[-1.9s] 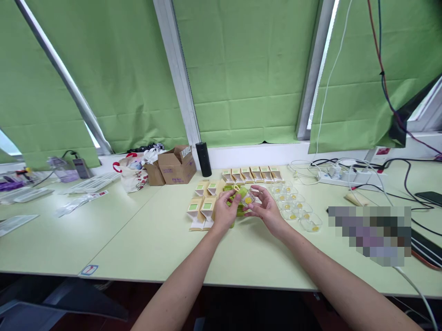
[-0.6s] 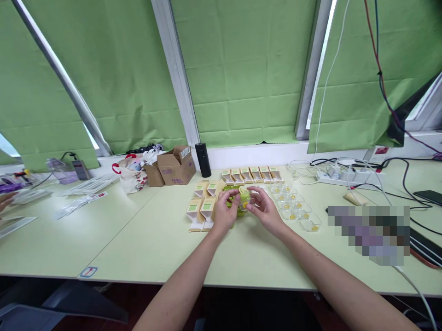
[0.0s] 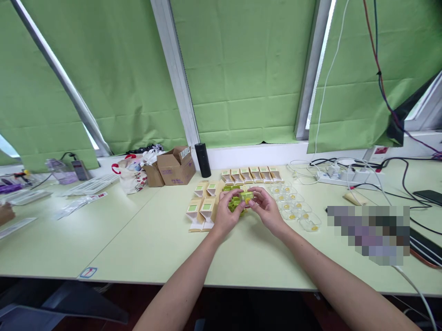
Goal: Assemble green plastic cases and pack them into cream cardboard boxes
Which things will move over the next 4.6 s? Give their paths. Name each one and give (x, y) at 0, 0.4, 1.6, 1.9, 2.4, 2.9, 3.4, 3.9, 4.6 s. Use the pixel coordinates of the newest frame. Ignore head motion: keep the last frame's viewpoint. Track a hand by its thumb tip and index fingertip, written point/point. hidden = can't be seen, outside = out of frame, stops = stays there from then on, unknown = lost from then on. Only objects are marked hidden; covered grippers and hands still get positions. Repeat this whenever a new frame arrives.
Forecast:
green-lidded clear plastic case: (247, 199) (249, 197) (249, 195) (248, 198) (247, 198) (249, 208) (250, 211) (252, 213) (253, 216)
left hand: (245, 202)/(243, 192) (244, 200)/(242, 189) (245, 200)/(241, 189) (248, 205)/(242, 188) (246, 206)/(244, 192) (253, 216)/(250, 201) (254, 220)/(252, 206) (254, 222)/(255, 208) (254, 224)/(255, 211)
right hand: (248, 201)/(249, 192) (252, 198)/(251, 190) (253, 198)/(259, 184) (247, 203)/(257, 185) (251, 202)/(256, 185) (265, 191)/(266, 184) (263, 192)/(265, 185) (263, 192)/(264, 186) (262, 193)/(262, 188)

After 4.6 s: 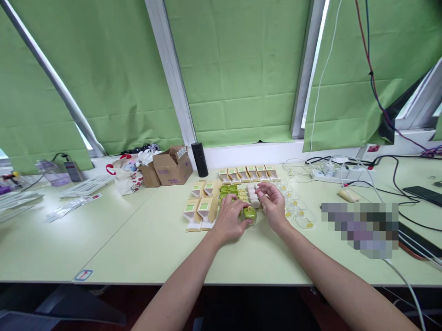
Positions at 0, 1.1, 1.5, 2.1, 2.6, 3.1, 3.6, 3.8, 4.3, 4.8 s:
cream cardboard box: (224, 176) (224, 176) (224, 176) (224, 174) (224, 174) (223, 174) (220, 166) (221, 156) (248, 178) (254, 179)
left hand: (251, 223)/(252, 209) (252, 228)/(252, 212) (227, 188)/(230, 184) (232, 184)/(230, 189) (226, 187)/(226, 188) (233, 186)/(232, 185) (227, 172)/(228, 170) (225, 174)/(231, 164) (241, 217)/(256, 199) (240, 194)/(239, 188)

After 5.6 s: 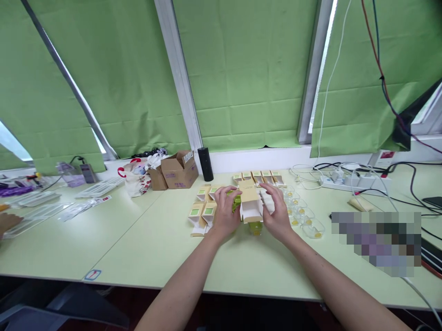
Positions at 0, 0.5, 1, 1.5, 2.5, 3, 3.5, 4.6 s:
cream cardboard box: (251, 202) (251, 206) (237, 200) (241, 192) (250, 193) (250, 196) (248, 198) (249, 199)
left hand: (237, 204)/(241, 194) (233, 205)/(243, 199) (245, 207)/(234, 192) (240, 198)/(236, 190) (241, 200)/(237, 190) (248, 207)/(243, 192) stops
right hand: (263, 205)/(259, 187) (266, 196)/(262, 186) (264, 202)/(259, 190) (261, 205)/(255, 191) (261, 203)/(254, 191) (260, 204)/(253, 192) stops

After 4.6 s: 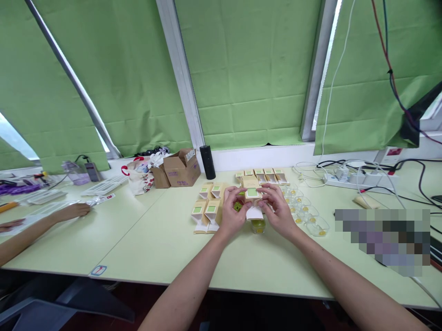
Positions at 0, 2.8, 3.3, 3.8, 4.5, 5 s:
cream cardboard box: (253, 197) (251, 192) (251, 192) (252, 192) (252, 192) (250, 185)

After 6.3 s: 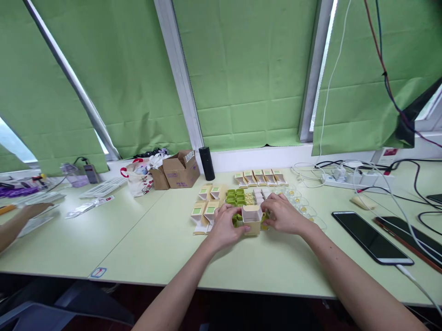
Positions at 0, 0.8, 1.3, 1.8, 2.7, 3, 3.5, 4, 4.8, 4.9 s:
green-lidded clear plastic case: (264, 221) (265, 219) (264, 219) (265, 211) (254, 207) (253, 211) (252, 215) (251, 219) stops
left hand: (249, 228)/(244, 211) (245, 219)/(249, 218) (243, 217)/(244, 203) (243, 221)/(244, 204) stops
right hand: (265, 221)/(265, 218) (267, 222)/(264, 218) (266, 224)/(263, 218) (268, 214)/(263, 208) (258, 209)/(252, 200) (256, 213)/(253, 203) (255, 218)/(254, 211) (254, 221)/(252, 219) (251, 218)/(251, 223) (251, 218)/(250, 224)

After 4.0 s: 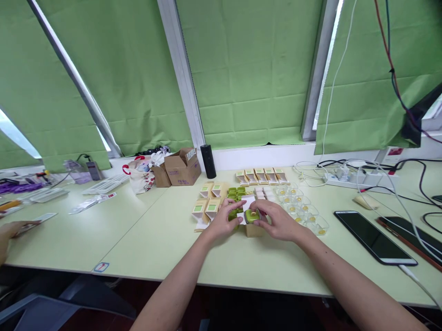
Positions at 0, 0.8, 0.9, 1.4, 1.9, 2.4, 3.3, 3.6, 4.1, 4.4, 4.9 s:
left hand: (245, 218)/(246, 201) (244, 219)/(246, 202) (244, 219)/(246, 202) (243, 215)/(246, 202) (242, 214)/(246, 202) (247, 212)/(246, 203) (247, 215)/(245, 205) (246, 214)/(243, 204) (246, 214)/(247, 209) stops
right hand: (255, 219)/(253, 217) (252, 216)/(253, 221) (252, 216)/(252, 222) (262, 202)/(256, 205) (266, 207)/(261, 198) (265, 210)/(259, 197) (257, 212)/(257, 199) (255, 213)/(255, 199) (256, 214)/(254, 202) (263, 215)/(256, 206) (260, 215)/(259, 214)

